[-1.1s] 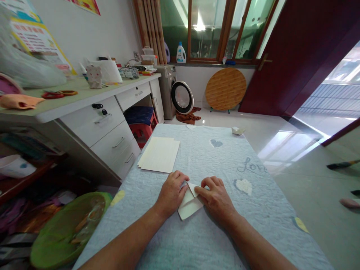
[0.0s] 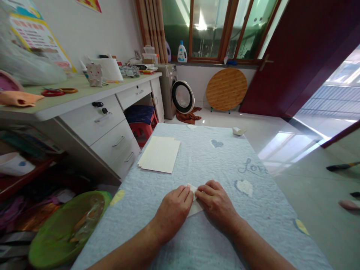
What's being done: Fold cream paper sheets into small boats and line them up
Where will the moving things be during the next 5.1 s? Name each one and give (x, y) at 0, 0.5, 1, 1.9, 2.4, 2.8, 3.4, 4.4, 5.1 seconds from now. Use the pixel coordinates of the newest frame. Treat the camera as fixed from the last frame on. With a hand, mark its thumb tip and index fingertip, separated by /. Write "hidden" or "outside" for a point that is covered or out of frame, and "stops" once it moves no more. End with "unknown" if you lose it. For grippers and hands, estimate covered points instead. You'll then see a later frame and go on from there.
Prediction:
folded cream paper sheet: (194, 202) (194, 204) (196, 203) (197, 204) (196, 201) (195, 196) stops
left hand: (188, 198)/(194, 194) (192, 198)/(197, 195) (191, 202)/(195, 197) (195, 225)/(197, 195) (187, 211)/(195, 208) (194, 202)/(196, 203) (188, 200)/(189, 204) (183, 194)/(189, 191) (192, 208)/(197, 203)

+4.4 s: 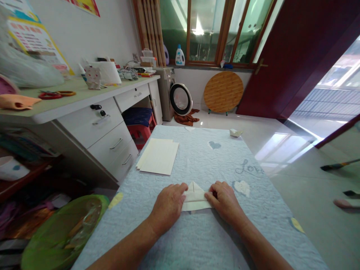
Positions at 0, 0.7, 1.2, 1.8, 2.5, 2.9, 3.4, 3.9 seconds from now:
left hand: (182, 196)/(187, 192) (191, 209)/(195, 205) (189, 207)/(191, 207) (180, 207)/(185, 209) (180, 205)/(184, 210) (185, 198)/(190, 198) (191, 197)/(193, 182) (197, 206)/(198, 182)
right hand: (208, 193)/(209, 198) (202, 196)/(202, 199) (201, 197)/(201, 196) (210, 197)/(203, 193) (218, 199)/(204, 191) (206, 211)/(200, 199) (209, 202)/(201, 203) (209, 205)/(199, 205)

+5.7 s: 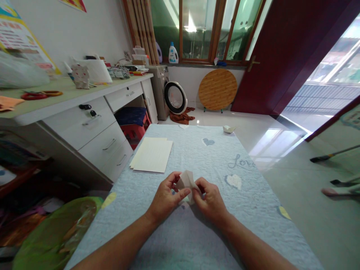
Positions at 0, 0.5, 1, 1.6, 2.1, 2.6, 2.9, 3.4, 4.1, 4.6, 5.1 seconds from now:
left hand: (190, 189)/(187, 178) (189, 189)/(185, 182) (183, 180)/(181, 181) (181, 182)/(182, 181) (175, 192)/(182, 194) (179, 193)/(180, 197) (176, 195)/(177, 198) (180, 189)/(178, 195) (176, 187)/(174, 192) (175, 189)/(181, 184) (182, 201)/(185, 198)
right hand: (194, 191)/(194, 194) (190, 193)/(192, 201) (192, 191)/(196, 202) (202, 186)/(200, 187) (207, 189)/(200, 190) (204, 193)/(194, 190) (196, 193)/(194, 196) (201, 188)/(201, 192) (201, 185)/(203, 190) (204, 185)/(203, 184) (198, 196)/(186, 196)

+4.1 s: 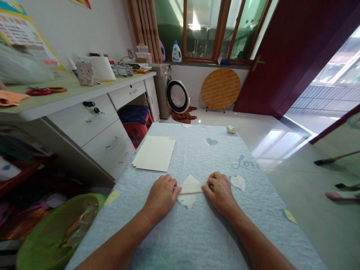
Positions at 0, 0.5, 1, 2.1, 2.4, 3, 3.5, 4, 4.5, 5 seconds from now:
folded cream paper sheet: (191, 186) (191, 186) (191, 185) (192, 186) (192, 185) (190, 185) (189, 182) (197, 180) stops
left hand: (179, 187)/(176, 192) (177, 188)/(184, 183) (185, 201)/(188, 198) (170, 201)/(174, 204) (174, 194)/(176, 197) (183, 194)/(189, 186) (186, 181)/(189, 175) (200, 193)/(202, 186) (200, 194)/(199, 187) (198, 190)/(197, 182)
right hand: (204, 185)/(206, 190) (207, 186)/(206, 184) (202, 197)/(189, 196) (215, 194)/(209, 199) (205, 193)/(201, 189) (195, 191)/(195, 193) (198, 188)/(197, 193) (198, 185)/(203, 188) stops

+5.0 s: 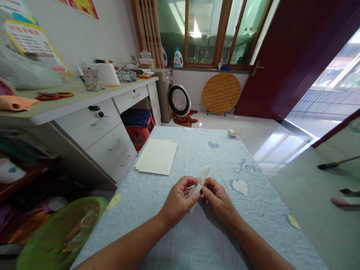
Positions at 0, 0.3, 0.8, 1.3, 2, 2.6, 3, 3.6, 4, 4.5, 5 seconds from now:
left hand: (201, 194)/(199, 186) (200, 193)/(199, 190) (201, 193)/(199, 192) (204, 197)/(202, 194) (202, 197)/(197, 194) stops

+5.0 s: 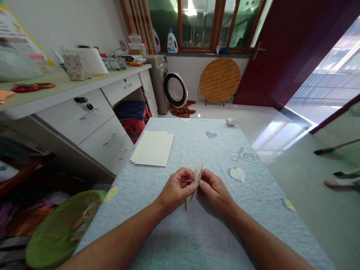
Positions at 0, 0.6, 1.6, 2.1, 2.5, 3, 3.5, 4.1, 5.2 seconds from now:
folded cream paper sheet: (196, 180) (198, 180) (199, 179) (200, 181) (201, 175) (197, 184) (200, 185) (204, 192) (199, 185)
left hand: (199, 186)/(193, 183) (198, 192)/(198, 179) (193, 186)/(195, 165) (196, 184)/(196, 166) (195, 184)/(198, 171) (195, 183)/(199, 170) (190, 178)/(195, 168) (195, 177)/(197, 188) (193, 189)/(197, 172)
right hand: (198, 182)/(196, 184) (199, 182)/(195, 180) (199, 181)/(199, 179) (199, 182)/(199, 176) (202, 179)/(200, 173) (202, 184)/(194, 176) (203, 184)/(194, 179) (198, 182)/(199, 188) (202, 185)/(195, 179)

